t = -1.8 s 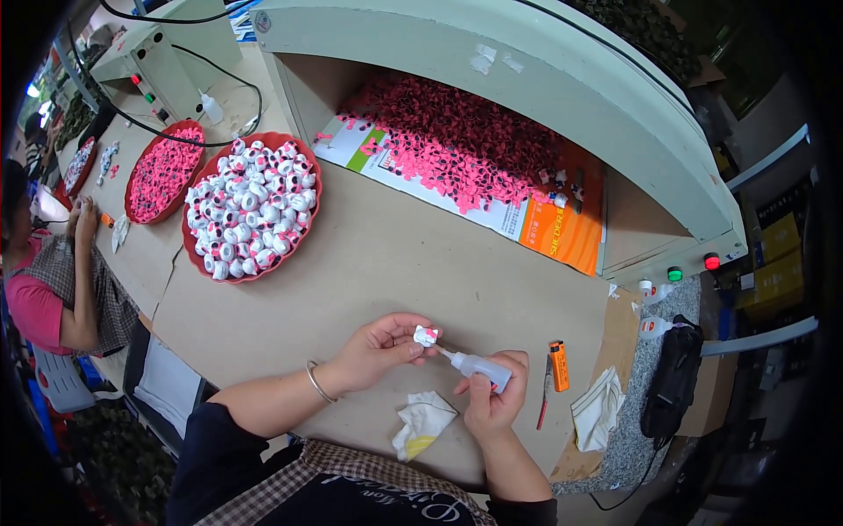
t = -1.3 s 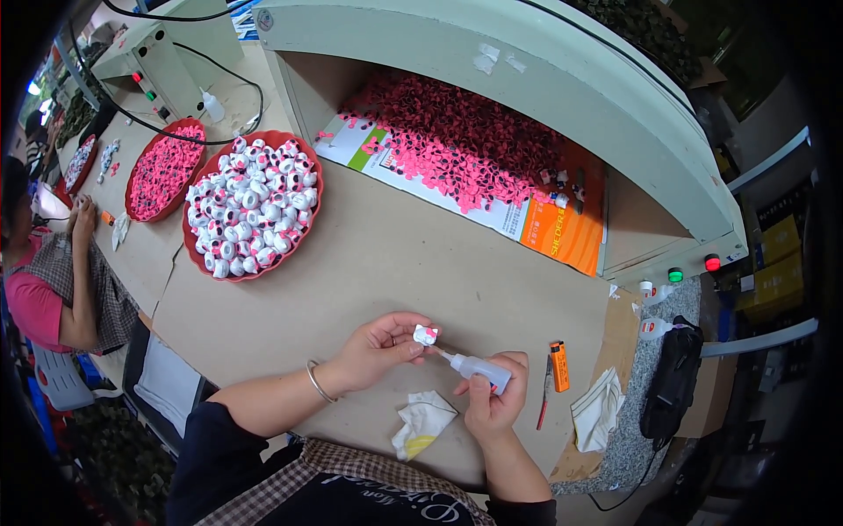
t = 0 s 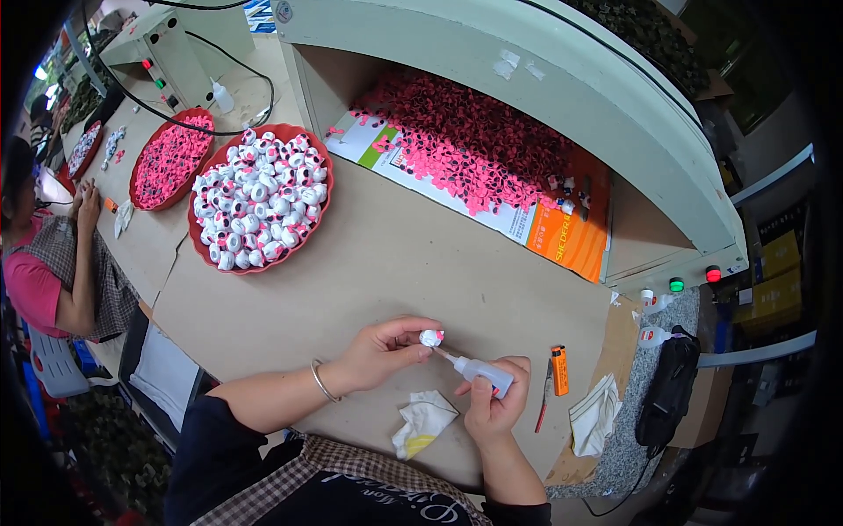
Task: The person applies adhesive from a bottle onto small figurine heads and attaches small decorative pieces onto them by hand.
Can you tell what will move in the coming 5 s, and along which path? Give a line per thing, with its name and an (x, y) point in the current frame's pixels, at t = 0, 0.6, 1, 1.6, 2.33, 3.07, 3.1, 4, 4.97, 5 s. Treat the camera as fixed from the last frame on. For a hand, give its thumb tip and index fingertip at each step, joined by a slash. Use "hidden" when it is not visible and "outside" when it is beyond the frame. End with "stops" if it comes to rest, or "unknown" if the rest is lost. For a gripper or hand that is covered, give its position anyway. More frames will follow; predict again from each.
translucent glue bottle: (483, 373) (516, 340) hidden hidden (557, 201) (544, 198) (544, 197) (541, 288) hidden hidden
white and pink figurine head: (431, 338) (451, 330) (474, 315) (486, 311) (465, 313) (474, 305) (474, 306) (462, 319) (450, 334) (450, 331)
left hand: (425, 353)/(438, 326) (449, 345)/(462, 317) (470, 327)/(478, 308) (480, 324)/(492, 301) (467, 329)/(477, 301) (473, 318)/(482, 296) (474, 318)/(481, 296) (461, 333)/(472, 311) (449, 352)/(470, 333) (449, 349)/(469, 329)
right hand: (480, 377)/(493, 364) (500, 344)/(513, 325) (501, 320)/(504, 309) (575, 226)/(582, 215) (536, 223)/(545, 214) (490, 235)/(496, 221) (488, 236)/(494, 222) (467, 296)/(476, 273) (482, 322)/(489, 313) (483, 319)/(489, 312)

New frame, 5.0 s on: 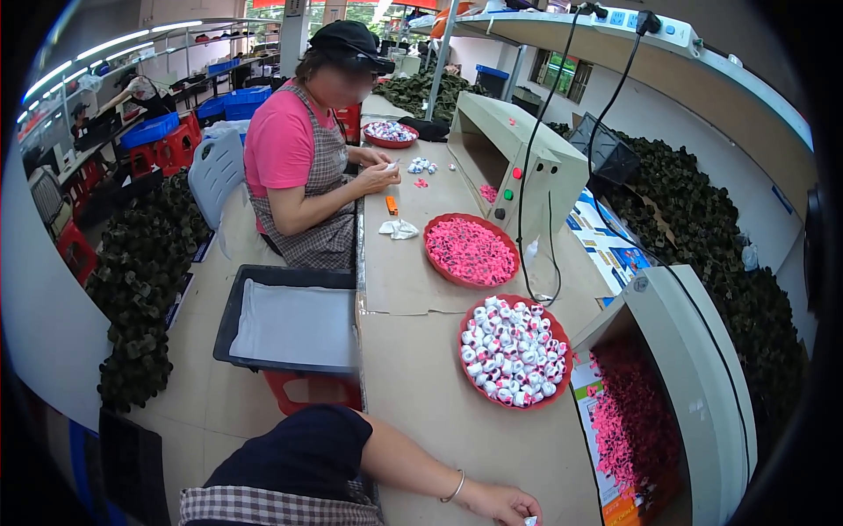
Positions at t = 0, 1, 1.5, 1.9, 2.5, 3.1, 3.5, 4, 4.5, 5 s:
white and pink figurine head: (531, 521) (520, 523) (510, 522) (510, 521) outside (519, 519) hidden hidden hidden hidden
tiny pink sunglasses piece: hidden outside outside (508, 525) outside (519, 524) hidden hidden hidden hidden
left hand: outside (510, 525)/(528, 522) (498, 524)/(519, 520) (506, 520)/(521, 520) outside/(522, 525) (514, 518)/(529, 515) (532, 387)/(541, 389) (625, 487)/(640, 483) (642, 507)/(650, 495) (635, 517)/(645, 504)
right hand: outside outside outside outside/(515, 524) outside outside/(523, 525) (516, 524)/(529, 518) (535, 525)/(546, 522) stops

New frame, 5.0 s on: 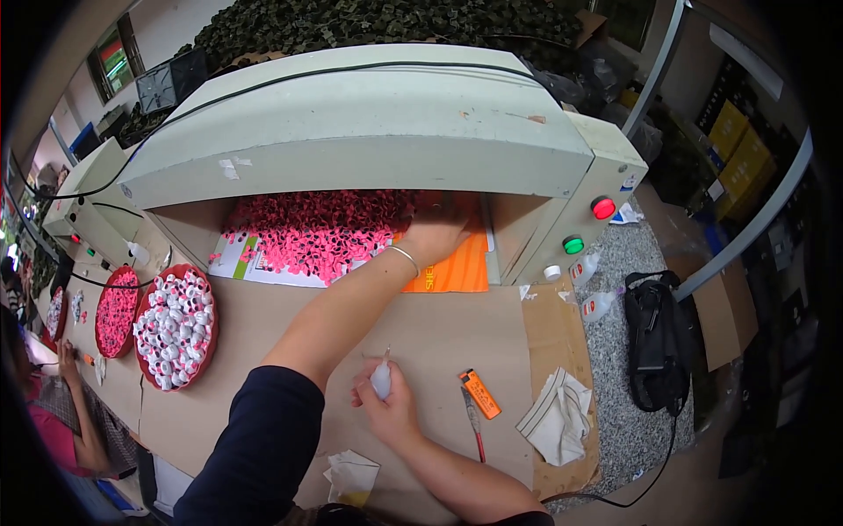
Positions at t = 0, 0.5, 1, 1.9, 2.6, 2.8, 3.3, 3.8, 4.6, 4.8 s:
translucent glue bottle: (381, 379) (380, 377) (378, 371) (407, 381) (388, 410) (381, 432) (382, 433) (374, 445) (392, 433) (390, 433)
handful of white, pink and blue figurines: (435, 214) (422, 217) (408, 219) (313, 393) (305, 392) stops
white, pink and blue figurine: hidden hidden hidden (333, 400) (348, 418) (346, 430) (349, 428) (350, 425) (358, 420) (356, 419)
left hand: (465, 230)/(456, 213) (419, 200)/(413, 187) (422, 229)/(407, 217) (326, 409)/(321, 385) (350, 427)/(349, 406) (336, 443)/(345, 424) (338, 438)/(347, 416) (342, 438)/(347, 410) stops
right hand: (361, 378)/(366, 364) (360, 379)/(364, 365) (357, 374)/(364, 355) (388, 386)/(399, 358) (373, 418)/(374, 398) (362, 438)/(361, 421) (358, 437)/(359, 426) (355, 439)/(362, 434) (365, 431)/(374, 427) (363, 432)/(374, 429)

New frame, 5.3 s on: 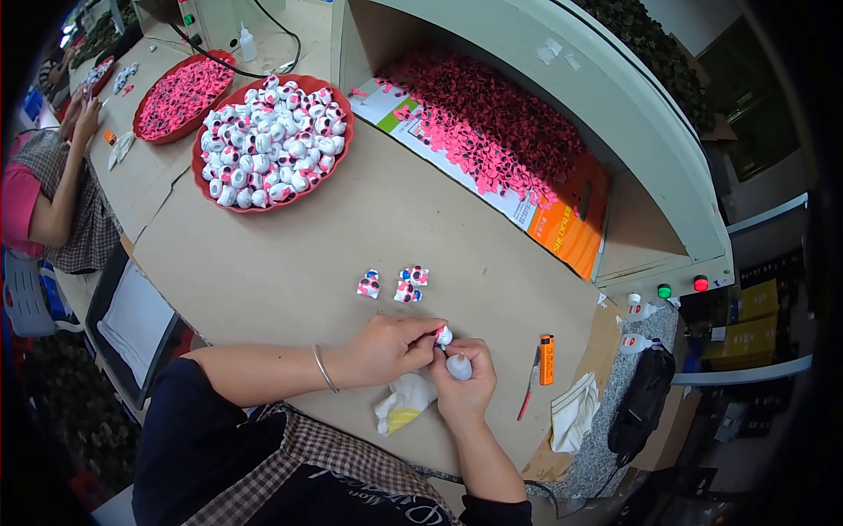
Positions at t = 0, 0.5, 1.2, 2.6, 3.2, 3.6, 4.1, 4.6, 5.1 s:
translucent glue bottle: (458, 367) (466, 365) (471, 350) (483, 369) (480, 364) (477, 366) (482, 369) (477, 368) (498, 352)
white, pink and blue figurine: (443, 337) (449, 334) (444, 332) (426, 330) stops
left hand: (430, 346)/(442, 325) (434, 335)/(449, 325) (432, 337)/(451, 323) (422, 315)/(431, 313) (422, 318)/(432, 315) (423, 318)/(432, 315) (422, 318)/(432, 314) (423, 320)/(432, 315) (421, 326)/(434, 319)
right hand: (433, 353)/(451, 354) (441, 348)/(455, 351) (440, 350)/(449, 344) (483, 376)/(494, 362) (478, 370)/(490, 357) (474, 372)/(488, 359) (477, 375)/(492, 363) (475, 374)/(487, 364) (478, 354)/(489, 342)

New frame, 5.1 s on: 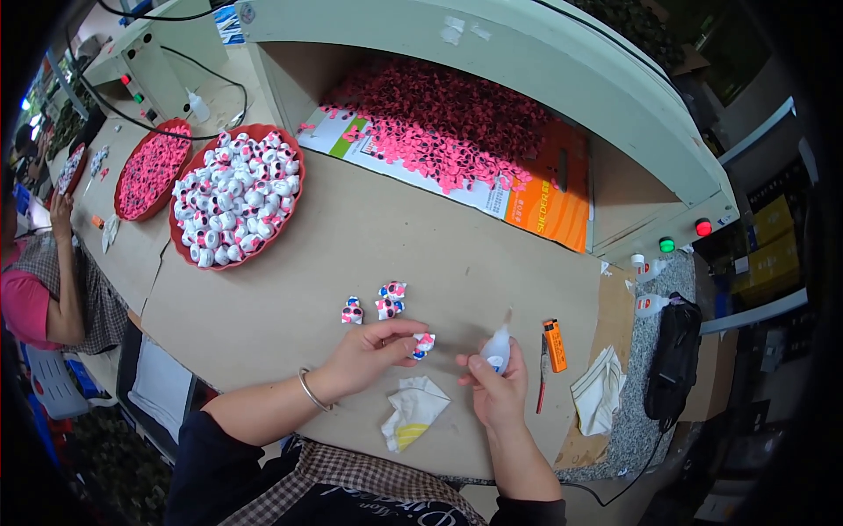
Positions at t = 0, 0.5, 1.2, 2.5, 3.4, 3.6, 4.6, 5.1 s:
translucent glue bottle: (497, 350) (469, 351) (480, 346) (486, 340) (467, 351) (464, 353) (458, 365) (473, 364)
white, pink and blue figurine: (352, 312) (352, 312) (352, 312) (352, 312) (425, 361) (425, 365) (425, 363) (426, 353)
left hand: (411, 340)/(425, 329) (421, 363)/(431, 343) (413, 350)/(424, 335) (306, 284)/(307, 247) (425, 379)/(437, 344) (424, 385)/(437, 346) (418, 349)/(435, 352) (412, 349)/(428, 335)
right hand: (476, 356)/(486, 341) (443, 359)/(455, 340) (460, 349)/(463, 338) (469, 344)/(471, 332) (445, 357)/(451, 341) (443, 357)/(450, 340) (438, 365)/(445, 347) (451, 362)/(468, 337)

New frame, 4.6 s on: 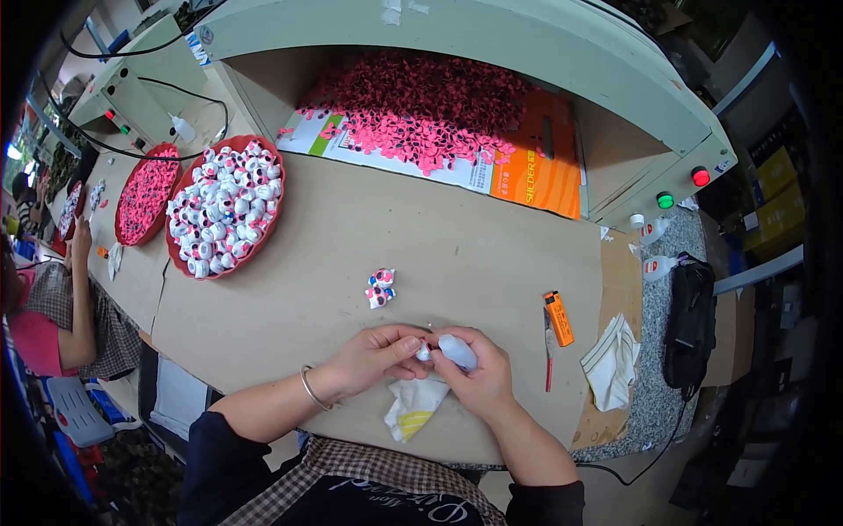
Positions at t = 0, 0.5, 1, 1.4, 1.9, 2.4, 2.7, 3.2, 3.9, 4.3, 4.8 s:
translucent glue bottle: (456, 350) (470, 347) (448, 361) (474, 337) (456, 354) (467, 340) (466, 344) (490, 335) (488, 345) (478, 347) (475, 347)
white, pink and blue figurine: (424, 351) (424, 341) (426, 361) (431, 349) (428, 344) (421, 336) (430, 341) (421, 325) (414, 322) stops
left hand: (412, 337)/(432, 339) (407, 337)/(424, 322) (416, 354)/(431, 344) (424, 363)/(438, 341) (418, 343)/(432, 328) (400, 324)/(416, 312) (414, 336)/(427, 320) (401, 328)/(420, 311) (400, 325)/(418, 306) unknown
right hand: (435, 352)/(441, 333) (447, 348)/(463, 321) (438, 363)/(448, 326) (444, 348)/(451, 320) (435, 355)/(441, 333) (443, 345)/(451, 325) (439, 351)/(446, 325) (490, 342)/(495, 320) (485, 352)/(492, 334) (477, 354)/(484, 337) (474, 351)/(480, 335)

